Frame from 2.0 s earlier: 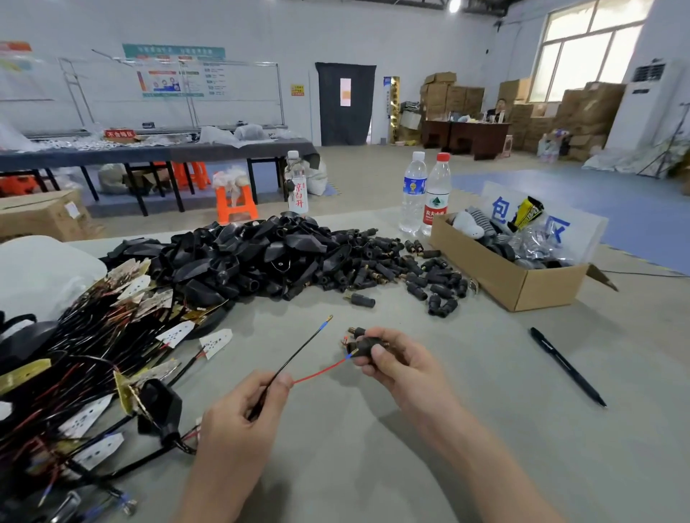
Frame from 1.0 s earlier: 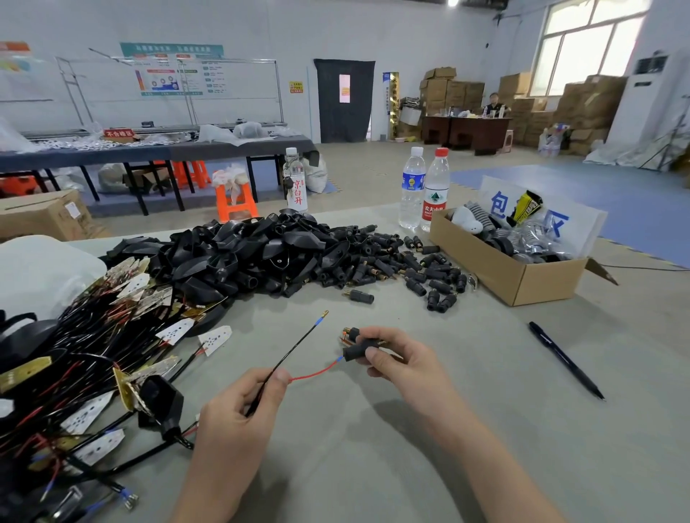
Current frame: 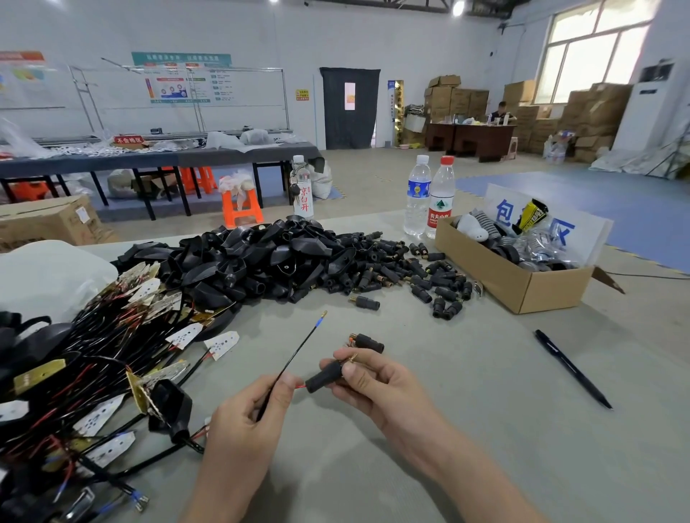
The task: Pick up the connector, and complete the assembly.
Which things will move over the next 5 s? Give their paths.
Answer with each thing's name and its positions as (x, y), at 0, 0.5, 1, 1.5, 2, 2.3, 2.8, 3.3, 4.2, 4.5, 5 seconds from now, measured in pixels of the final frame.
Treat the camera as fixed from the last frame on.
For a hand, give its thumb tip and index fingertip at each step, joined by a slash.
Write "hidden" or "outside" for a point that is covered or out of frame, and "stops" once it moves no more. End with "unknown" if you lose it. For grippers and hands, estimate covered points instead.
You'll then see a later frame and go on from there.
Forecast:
black cylindrical connector: (326, 376) (326, 370) (337, 376) (346, 369) (344, 368) (344, 369) (343, 369) (345, 367) (344, 367) (350, 366) (337, 372)
black cable with red lead and yellow board: (262, 410) (259, 406) (281, 391) (292, 408) (283, 410) (283, 411) (282, 412) (283, 412) (286, 417) (294, 407) (287, 413)
left hand: (288, 379)/(305, 382) (285, 374)/(293, 393) (308, 381)/(310, 372) (286, 383)/(289, 400) (269, 369)/(268, 386) (269, 362)/(269, 377) (268, 363)/(270, 375) (267, 361)/(270, 376) (273, 365)/(277, 380) (286, 369)/(291, 378) (316, 384)/(313, 395)
right hand: (343, 366)/(331, 355) (346, 366)/(337, 352) (355, 361)/(338, 353) (359, 358)/(343, 351) (357, 363)/(342, 353) (359, 364)/(343, 353) (360, 364)/(343, 353) (361, 364)/(345, 353) (363, 361)/(346, 350) (368, 360)/(351, 348) (353, 365)/(339, 353)

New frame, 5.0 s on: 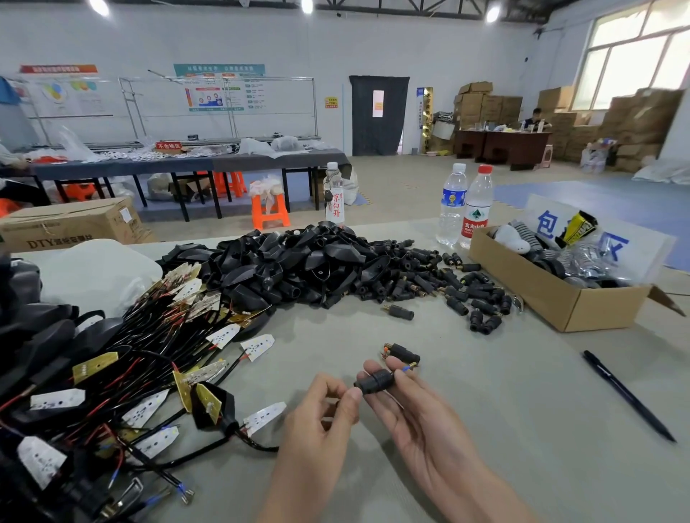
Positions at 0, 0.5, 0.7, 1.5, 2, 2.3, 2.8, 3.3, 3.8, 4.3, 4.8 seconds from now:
black cylindrical connector: (375, 382) (373, 382) (380, 376) (387, 375) (369, 384) (368, 386) (364, 391) (367, 390) (372, 386) stops
black cable with red lead and yellow board: (327, 421) (329, 425) (332, 422) (328, 409) (325, 408) (324, 408) (327, 401) (332, 403) (331, 402) (336, 396) (337, 395)
black angular plastic housing: (213, 407) (213, 407) (213, 407) (213, 407) (213, 407) (213, 407) (213, 407) (213, 407) (216, 404) (231, 398) (239, 398)
left hand: (359, 394)/(352, 403) (354, 396)/(352, 399) (355, 398)/(351, 387) (345, 406)/(342, 404) (339, 407)/(336, 407) (339, 407)/(339, 406) (332, 405)/(335, 405) (338, 406)/(341, 409) (329, 410)/(326, 412) (323, 400)/(324, 400) (335, 404)/(333, 396)
right hand: (392, 376)/(377, 363) (392, 372)/(375, 361) (401, 367)/(382, 355) (410, 360)/(396, 351) (401, 367)/(388, 359) (395, 374)/(384, 363) (392, 380)/(380, 375) (391, 373)/(383, 382) (399, 368)/(387, 376) (390, 371)/(383, 369) (394, 365)/(384, 367)

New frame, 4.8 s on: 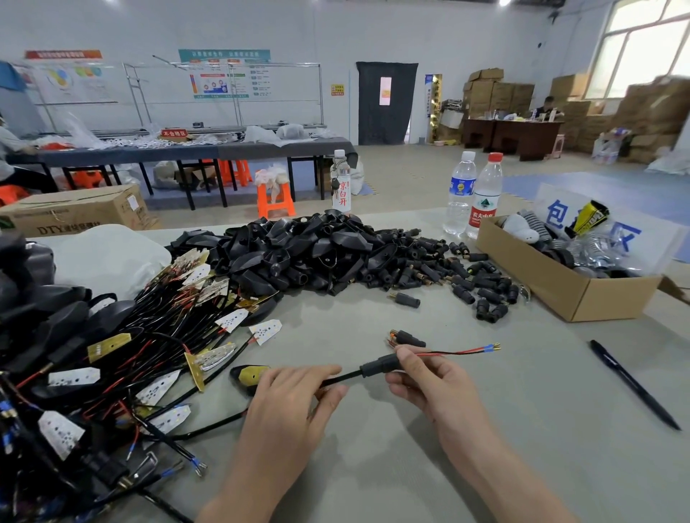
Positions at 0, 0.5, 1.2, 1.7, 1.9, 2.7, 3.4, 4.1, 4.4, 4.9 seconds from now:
black cylindrical connector: (381, 366) (383, 365) (369, 370) (371, 370) (370, 372) (355, 367) (368, 380) (378, 371) stops
black cable with red lead and yellow board: (344, 377) (349, 377) (400, 361) (417, 355) (420, 355) (405, 348) (433, 357) (432, 347) stops
black angular plastic housing: (249, 378) (253, 380) (256, 389) (280, 388) (290, 388) (326, 386) (333, 399) (336, 392) (338, 392) (342, 396)
left hand: (343, 386)/(340, 378) (335, 383)/(338, 384) (346, 383)/(346, 384) (342, 382)/(343, 380) (346, 385)/(347, 378) (339, 379)/(340, 373) (356, 394)/(355, 382) (355, 397)/(346, 367) (358, 399)/(348, 370) (358, 399)/(348, 376)
right hand: (400, 350)/(391, 352) (405, 351)/(390, 352) (390, 361)/(377, 358) (399, 350)/(381, 352) (395, 354)/(378, 354) (446, 329)/(428, 334) (518, 321)/(499, 322) (399, 355)/(391, 352) (403, 350)/(396, 351) (401, 351)/(398, 349)

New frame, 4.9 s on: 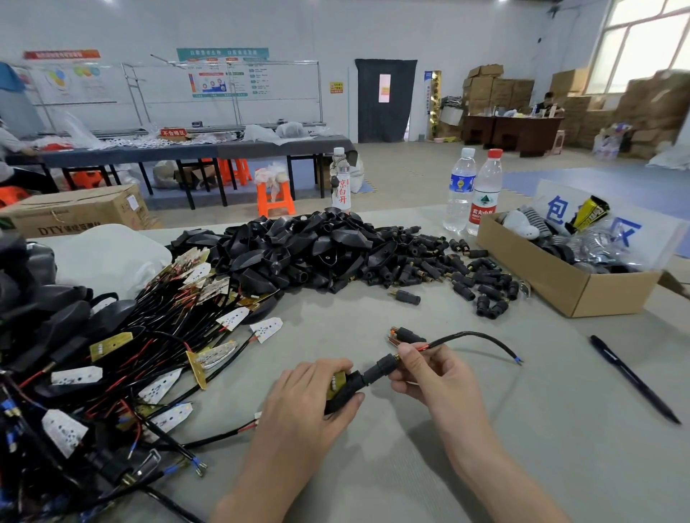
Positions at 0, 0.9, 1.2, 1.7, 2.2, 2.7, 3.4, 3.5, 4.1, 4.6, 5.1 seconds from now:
black cylindrical connector: (381, 369) (378, 370) (378, 371) (375, 374) (367, 379) (382, 370) (386, 353) (390, 350) (344, 350) (216, 313) hidden
black cable with red lead and yellow board: (437, 343) (425, 342) (427, 342) (422, 343) (416, 349) (429, 343) (442, 336) (449, 332) (410, 351) (274, 334) hidden
black angular plastic housing: (343, 393) (342, 395) (341, 397) (336, 400) (336, 397) (343, 383) (337, 363) (340, 361) (298, 338) (160, 284) hidden
left hand: (359, 396)/(349, 373) (360, 394)/(352, 382) (363, 396)/(355, 384) (364, 399)/(361, 382) (363, 397)/(359, 377) (334, 378)/(334, 379) (336, 357)/(340, 349) (342, 355)/(345, 346) (292, 333)/(326, 335) (241, 304)/(249, 299) outside
right hand: (401, 348)/(399, 346) (396, 356)/(381, 348) (394, 361)/(382, 352) (387, 369)/(376, 359) (379, 375)/(368, 365) (396, 361)/(386, 354) (420, 342)/(400, 338) (424, 339)/(407, 334) (383, 356)/(365, 346) (287, 377)/(267, 352) (48, 358)/(5, 345)

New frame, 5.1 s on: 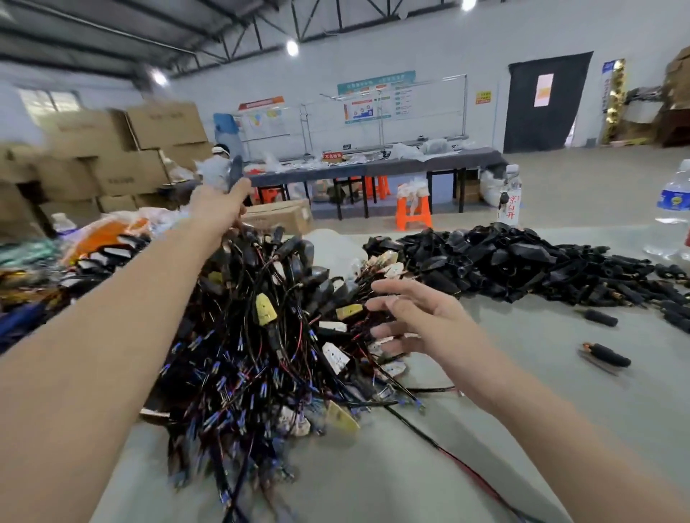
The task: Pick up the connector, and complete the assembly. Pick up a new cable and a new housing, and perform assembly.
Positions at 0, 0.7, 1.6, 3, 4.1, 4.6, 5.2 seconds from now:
black cable with red lead and yellow board: hidden hidden (422, 311) (477, 348) (442, 327) (467, 340) (479, 349)
black angular plastic housing: hidden hidden hidden hidden (549, 302) (577, 358) (548, 367)
left hand: (247, 176)/(245, 205) (391, 324)/(393, 316) (425, 310)/(423, 314) (474, 344)/(478, 346) (453, 328)/(457, 323) (489, 342)/(489, 341) (501, 358)/(504, 358)
right hand: (390, 301)/(372, 290) (469, 353)/(453, 342) (484, 346)/(464, 332) (520, 343)/(507, 348) (529, 323)/(540, 314) (579, 386)/(592, 362) (554, 389)/(563, 364)

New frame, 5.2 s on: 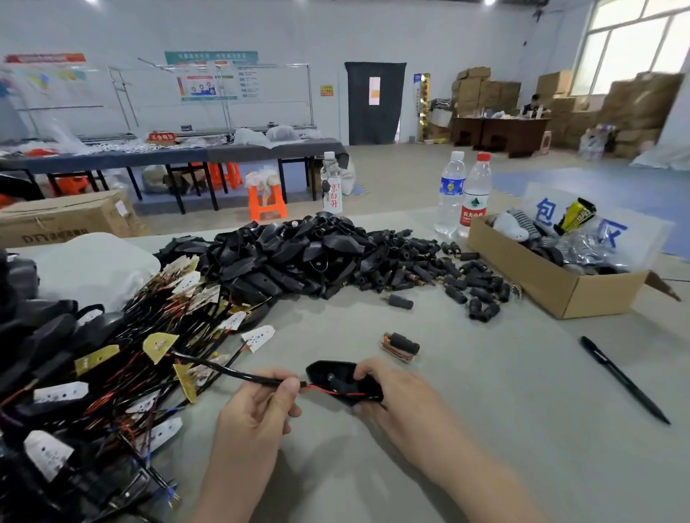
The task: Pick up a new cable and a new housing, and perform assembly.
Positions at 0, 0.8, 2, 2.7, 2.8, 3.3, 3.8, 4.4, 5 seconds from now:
black cable with red lead and yellow board: (264, 381) (265, 383) (239, 419) (236, 419) (236, 420) (239, 425) (280, 411) (313, 416) (305, 410)
black angular plastic housing: (342, 381) (342, 381) (328, 402) (330, 406) (330, 406) (330, 406) (334, 402) (323, 405) (340, 399)
left hand: (291, 384)/(295, 383) (292, 388)/(295, 381) (329, 419)/(329, 423) (313, 410)/(306, 423) (309, 412)/(305, 421) (329, 411)/(326, 413) (293, 418)/(290, 407) (314, 405)/(313, 409) (304, 402)/(298, 413)
right hand: (349, 404)/(354, 375) (359, 401)/(362, 373) (356, 403)/(343, 386) (370, 396)/(352, 388) (369, 398)/(351, 388) (352, 404)/(343, 383) (368, 399)/(359, 387) (346, 425)/(345, 403) (382, 390)/(373, 379)

